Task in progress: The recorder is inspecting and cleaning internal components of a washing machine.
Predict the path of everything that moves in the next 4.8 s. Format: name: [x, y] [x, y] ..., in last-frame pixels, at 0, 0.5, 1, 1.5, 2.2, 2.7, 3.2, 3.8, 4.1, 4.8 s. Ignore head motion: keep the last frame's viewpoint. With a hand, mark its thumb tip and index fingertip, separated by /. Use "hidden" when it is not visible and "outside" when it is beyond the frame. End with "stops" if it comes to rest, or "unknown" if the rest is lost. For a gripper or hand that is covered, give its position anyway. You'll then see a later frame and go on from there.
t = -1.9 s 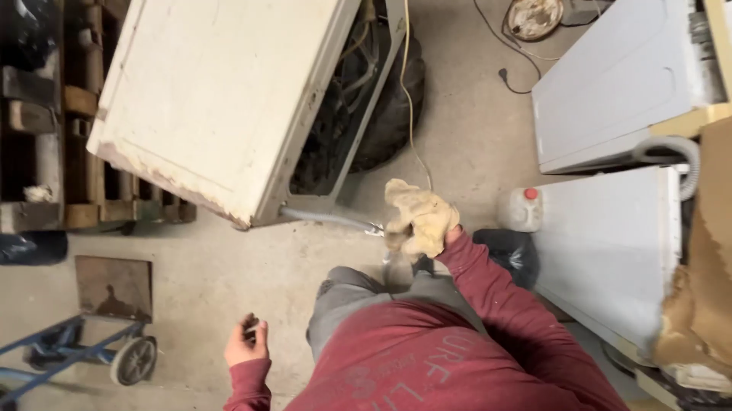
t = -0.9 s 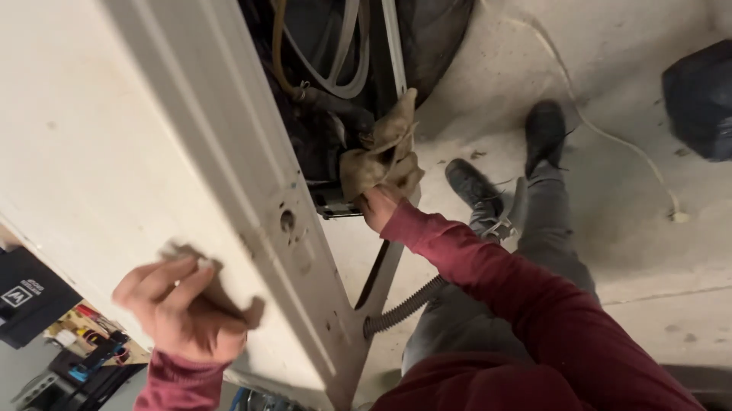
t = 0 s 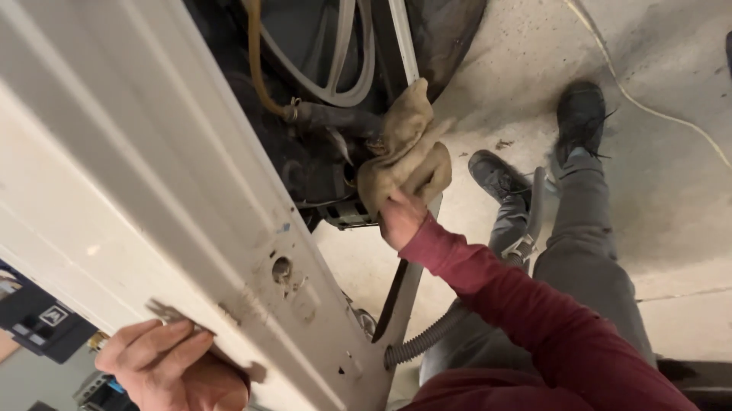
beige cleaning rag: [404, 154] [409, 131] [397, 159] [389, 194] [367, 195] [368, 201] [369, 161] [425, 169] [396, 138] [394, 153]
left hand: [219, 379]/[206, 334] [206, 358]/[204, 330] [207, 380]/[207, 335] [241, 366]/[205, 331] [252, 365]/[205, 331] [249, 362]/[198, 337] [254, 368]/[191, 343] [251, 367]/[187, 344] [238, 373]/[173, 351] [238, 374]/[175, 337]
right hand: [389, 209]/[381, 197] [392, 186]/[382, 174] [369, 179]/[354, 177] [373, 182]/[360, 179] [355, 182]/[349, 179] [355, 185]/[353, 184] [364, 177]/[359, 170] [364, 178]/[374, 179] [371, 183]/[369, 166] [370, 206]/[370, 185]

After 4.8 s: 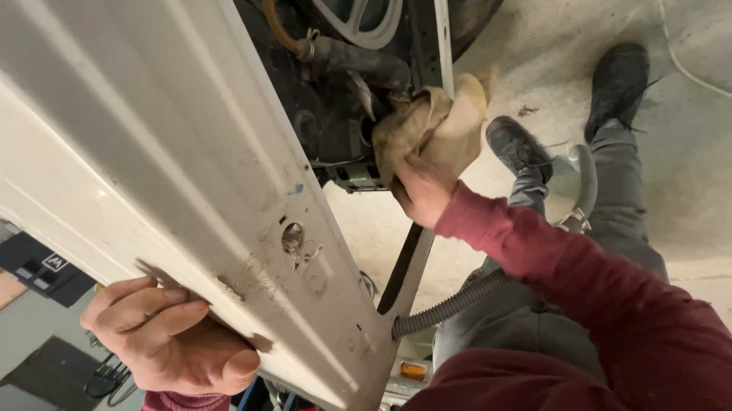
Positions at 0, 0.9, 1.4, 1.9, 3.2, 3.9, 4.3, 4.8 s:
beige cleaning rag: [429, 131] [425, 134] [429, 126] [427, 124] [417, 156] [432, 102] [428, 97] [428, 115]
left hand: [253, 350]/[194, 305] [249, 336]/[196, 315] [259, 330]/[201, 308] [260, 335]/[206, 305] [244, 326]/[196, 308] [249, 338]/[203, 294] [241, 332]/[194, 292] [234, 337]/[205, 296]
right hand: [398, 185]/[400, 164] [395, 189]/[397, 174] [397, 186]/[399, 170] [393, 185]/[391, 162] [396, 140]/[391, 154] [394, 164]/[375, 129] [409, 140]/[376, 117] [403, 166]/[396, 161]

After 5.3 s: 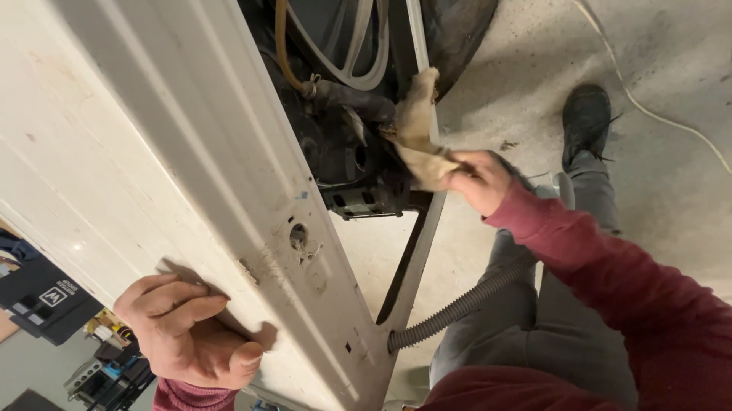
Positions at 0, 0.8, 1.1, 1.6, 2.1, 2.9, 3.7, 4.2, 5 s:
beige cleaning rag: [419, 135] [429, 64] [432, 79] [423, 72] [424, 68] [379, 74] [426, 56] [386, 98] [500, 165]
dark plastic pressure chamber with yellow tube: [352, 100] [341, 108] [343, 98] [347, 100] [352, 95] [385, 148] [354, 124] [391, 165] [481, 206]
left hand: [258, 330]/[217, 299] [270, 317]/[233, 286] [265, 320]/[228, 287] [260, 327]/[230, 292] [267, 327]/[238, 291] [261, 332]/[239, 292] [275, 321]/[241, 283] [264, 336]/[238, 293] [271, 331]/[231, 308]
right hand: [444, 179]/[437, 185] [346, 127]/[338, 89] [344, 121]/[334, 76] [347, 107]/[339, 68] [347, 110]/[345, 77] [362, 86]/[352, 77] [367, 125]/[357, 114] [363, 118]/[356, 97] [479, 202]/[455, 167]

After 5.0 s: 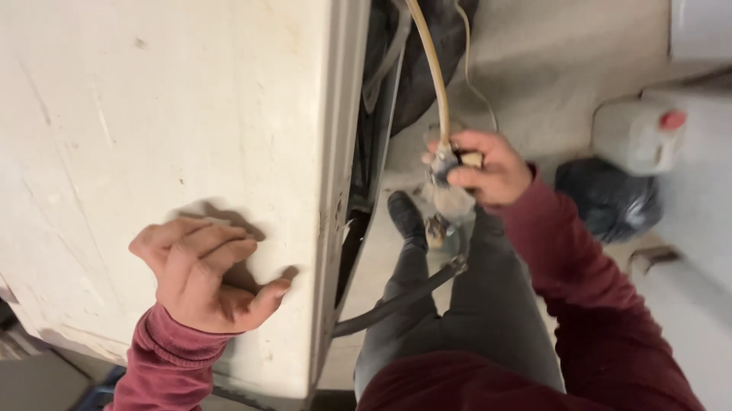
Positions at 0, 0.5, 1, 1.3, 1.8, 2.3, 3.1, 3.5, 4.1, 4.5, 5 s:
beige cleaning rag: [469, 161] [435, 160] [417, 160] [415, 163] [414, 161] [420, 156] [460, 228] [461, 227] [419, 182] [487, 146] [583, 131]
dark plastic pressure chamber with yellow tube: [447, 192] [458, 221] [452, 221] [450, 221] [451, 221] [468, 223] [493, 201] [466, 197] [451, 196] [428, 196] [409, 213]
left hand: [290, 273]/[247, 247] [416, 222]/[400, 201] [419, 211]/[417, 202] [416, 213]/[415, 208] [415, 211]/[415, 202] [412, 208]/[419, 202] [419, 190]/[415, 180] [405, 183]/[390, 178] [442, 219]/[426, 209] [443, 217]/[420, 196] [425, 239]/[396, 210]
right hand: [451, 187]/[432, 159] [456, 199]/[439, 185] [456, 198]/[442, 188] [454, 196]/[441, 188] [454, 199]/[441, 186] [445, 182]/[431, 190] [452, 168]/[445, 196] [465, 184]/[440, 204] [475, 196]/[449, 175] [525, 130]/[509, 109] [607, 90]/[563, 36]

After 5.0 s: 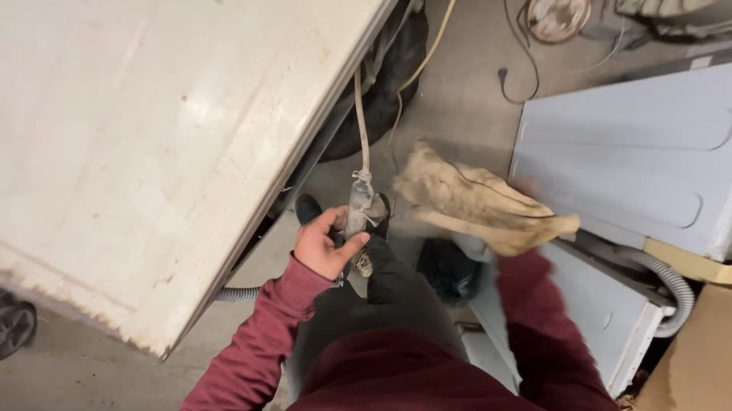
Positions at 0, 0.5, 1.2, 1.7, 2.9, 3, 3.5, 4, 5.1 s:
beige cleaning rag: [478, 203] [424, 229] [398, 210] [380, 212] [399, 227] [397, 206] [343, 180] [345, 149] [373, 90]
dark plastic pressure chamber with yellow tube: [360, 215] [350, 217] [325, 204] [349, 197] [322, 201] [321, 203] [312, 204] [314, 185] [317, 178]
left hand: [365, 236]/[351, 209] [357, 247]/[341, 213] [328, 231]/[323, 198] [340, 242]/[339, 196] [307, 238]/[310, 189] [305, 238]/[309, 192] [324, 218]/[310, 184] [321, 203]/[308, 182] [316, 179]/[321, 182]
right hand: [495, 187]/[485, 153] [429, 198]/[429, 154] [410, 231]/[416, 197] [372, 221]/[380, 187] [342, 242]/[355, 192] [342, 242]/[357, 198] [341, 192]/[341, 173] [366, 173]/[371, 160] [405, 47]/[376, 74]

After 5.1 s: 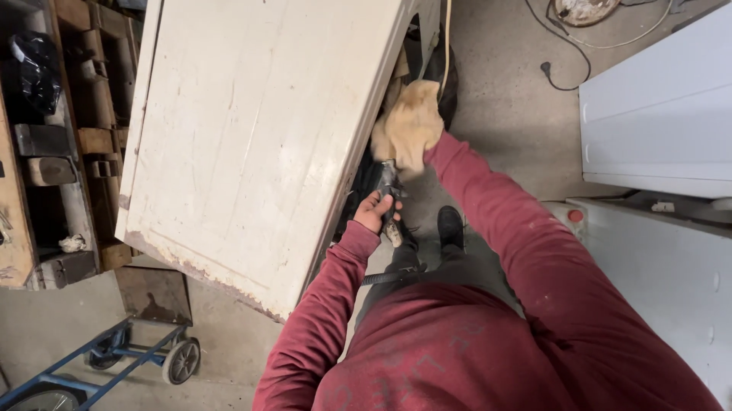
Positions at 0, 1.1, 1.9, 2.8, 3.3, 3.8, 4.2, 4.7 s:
beige cleaning rag: [409, 123] [413, 73] [416, 176] [424, 180] [433, 187] [438, 188] [450, 177] [452, 174]
dark plastic pressure chamber with yellow tube: [389, 196] [388, 213] [394, 220] [393, 206] [399, 206] [397, 201] [396, 193] [396, 184]
left hand: [389, 197]/[393, 198] [380, 214]/[393, 219] [386, 215]/[400, 223] [392, 211]/[392, 189] [402, 204]/[398, 188] [408, 208]/[396, 184] [407, 196]/[390, 170] [407, 186]/[397, 169]
right hand: [422, 90]/[408, 113] [470, 208]/[452, 208] [403, 209]/[387, 196] [403, 177]/[401, 167] [407, 193]/[405, 183] [434, 210]/[433, 198] stops

